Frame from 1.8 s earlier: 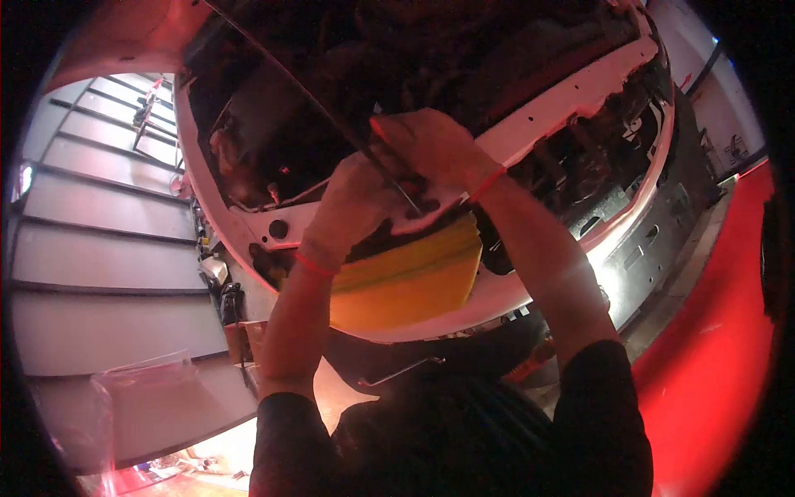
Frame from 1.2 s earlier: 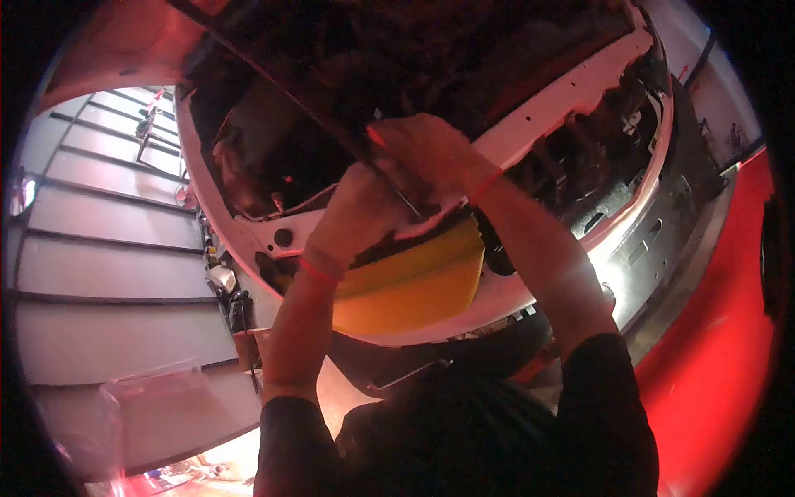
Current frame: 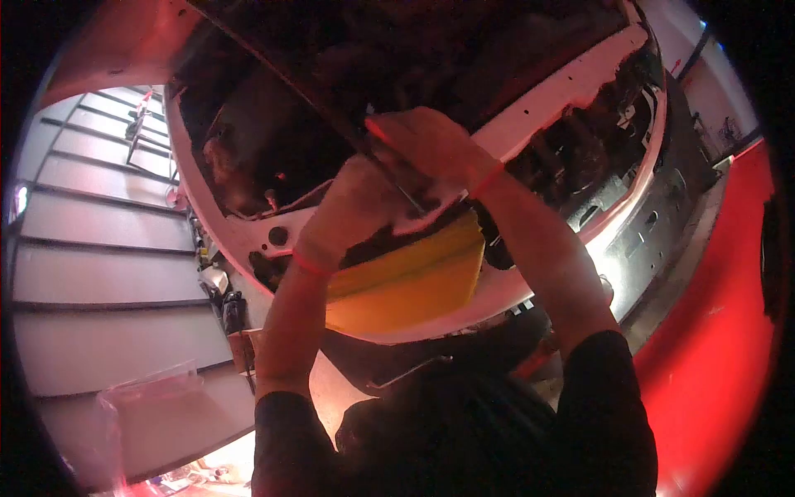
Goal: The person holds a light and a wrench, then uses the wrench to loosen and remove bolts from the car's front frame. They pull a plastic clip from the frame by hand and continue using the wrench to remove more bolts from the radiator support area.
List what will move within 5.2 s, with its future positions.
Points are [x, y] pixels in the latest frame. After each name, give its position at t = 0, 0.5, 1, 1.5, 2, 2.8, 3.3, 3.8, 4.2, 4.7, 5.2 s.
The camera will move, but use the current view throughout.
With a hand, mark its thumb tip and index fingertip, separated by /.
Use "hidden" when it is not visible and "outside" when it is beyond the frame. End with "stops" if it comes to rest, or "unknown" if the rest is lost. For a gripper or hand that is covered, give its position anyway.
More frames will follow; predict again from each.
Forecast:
left hand: [421, 204]/[414, 197] [419, 192]/[408, 180] [396, 197]/[417, 181] [415, 204]/[418, 183] [418, 186]/[399, 169] [375, 158]/[376, 150] [390, 110]/[410, 143] [402, 115]/[421, 128] [404, 117]/[424, 124] [412, 117]/[428, 126] [416, 132]/[419, 126]
right hand: [384, 137]/[375, 127] [378, 135]/[373, 123] [374, 135]/[373, 127] [382, 138]/[380, 131] [370, 130]/[374, 132] [377, 148]/[369, 130] [420, 182]/[409, 170] [426, 173]/[413, 160] [410, 180]/[397, 168] [401, 187]/[411, 170] [410, 192]/[404, 176]

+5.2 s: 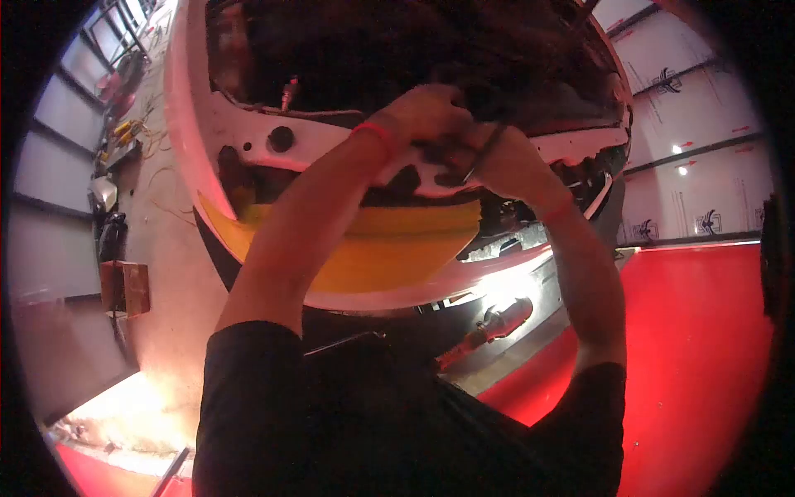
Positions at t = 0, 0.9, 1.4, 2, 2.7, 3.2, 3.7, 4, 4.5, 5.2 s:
left hand: [467, 117]/[460, 112] [453, 120]/[458, 116] [466, 119]/[460, 113] [473, 122]/[465, 119] [472, 118]/[459, 115] [485, 112]/[465, 118] [480, 90]/[456, 118] [483, 88]/[452, 116] [485, 110]/[457, 124] [482, 98]/[459, 114]

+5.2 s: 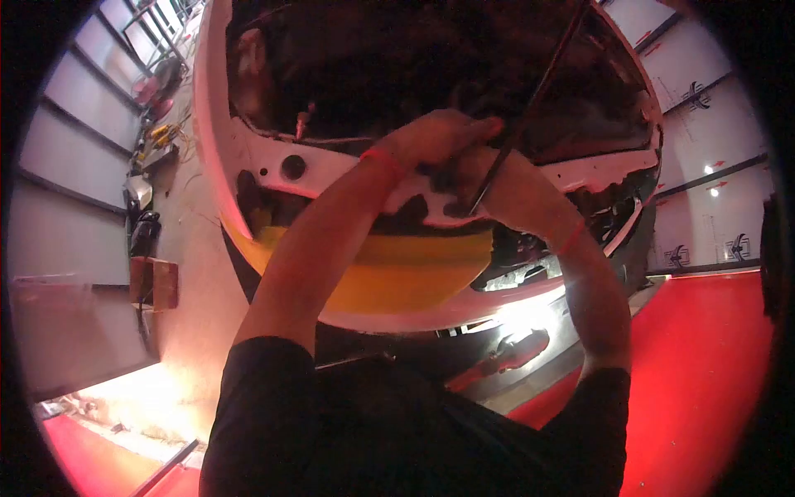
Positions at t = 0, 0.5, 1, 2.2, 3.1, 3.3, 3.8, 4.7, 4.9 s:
left hand: [496, 124]/[475, 140] [499, 122]/[477, 147] [499, 124]/[479, 145] [488, 138]/[478, 145] [504, 123]/[486, 146] [506, 131]/[489, 151] [500, 123]/[487, 151] [500, 141]/[487, 142] [468, 131]/[471, 124]
right hand: [465, 191]/[450, 181] [457, 185]/[453, 175] [457, 190]/[452, 173] [451, 193]/[453, 183] [449, 171]/[454, 165] [452, 175]/[463, 172] [456, 178]/[455, 170] [472, 182]/[477, 181] [502, 166]/[492, 164]

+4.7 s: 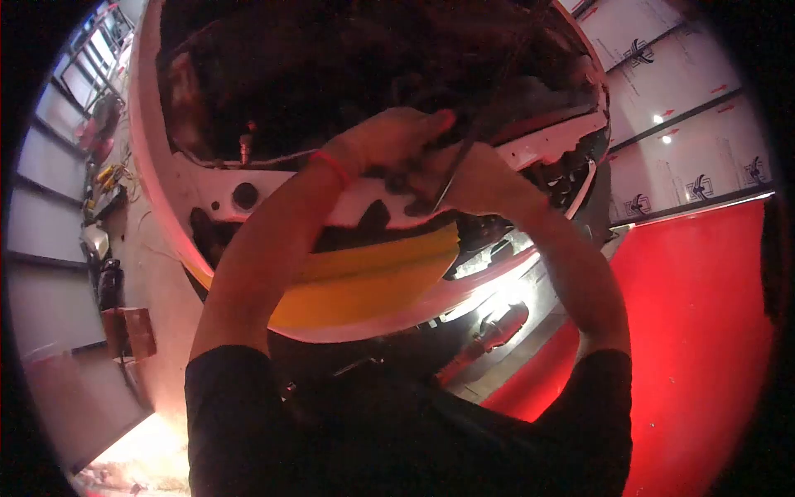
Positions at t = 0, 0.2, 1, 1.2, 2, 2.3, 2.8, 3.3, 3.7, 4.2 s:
small fluid reservoir with round cap: [410, 171] [405, 155] [392, 152] [396, 153] [399, 153] [396, 154] [416, 151] [403, 153] [405, 154] [397, 154]
left hand: [452, 132]/[437, 133] [417, 125]/[418, 117] [388, 182]/[378, 172] [367, 183]/[374, 174] [379, 154]/[380, 152] [371, 152]/[386, 150] [414, 143]/[433, 149] [385, 146]/[388, 144] [396, 139]/[401, 142] [388, 141]/[387, 144]
right hand: [428, 176]/[432, 173] [457, 156]/[446, 155] [444, 161]/[427, 156] [464, 157]/[446, 155] [458, 158]/[437, 161] [456, 155]/[435, 163] [449, 171]/[444, 173] [433, 185]/[446, 178] [438, 176]/[448, 178] [430, 172]/[423, 163]

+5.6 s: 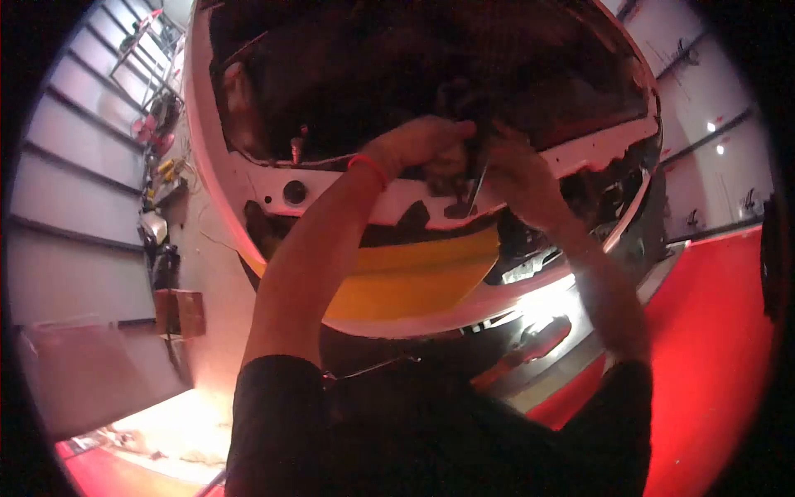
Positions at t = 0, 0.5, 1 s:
left hand: [470, 127]/[462, 148] [467, 122]/[458, 123] [363, 351]/[356, 337]
right hand: [480, 185]/[475, 174] [467, 195]/[462, 181] [467, 182]/[469, 166]

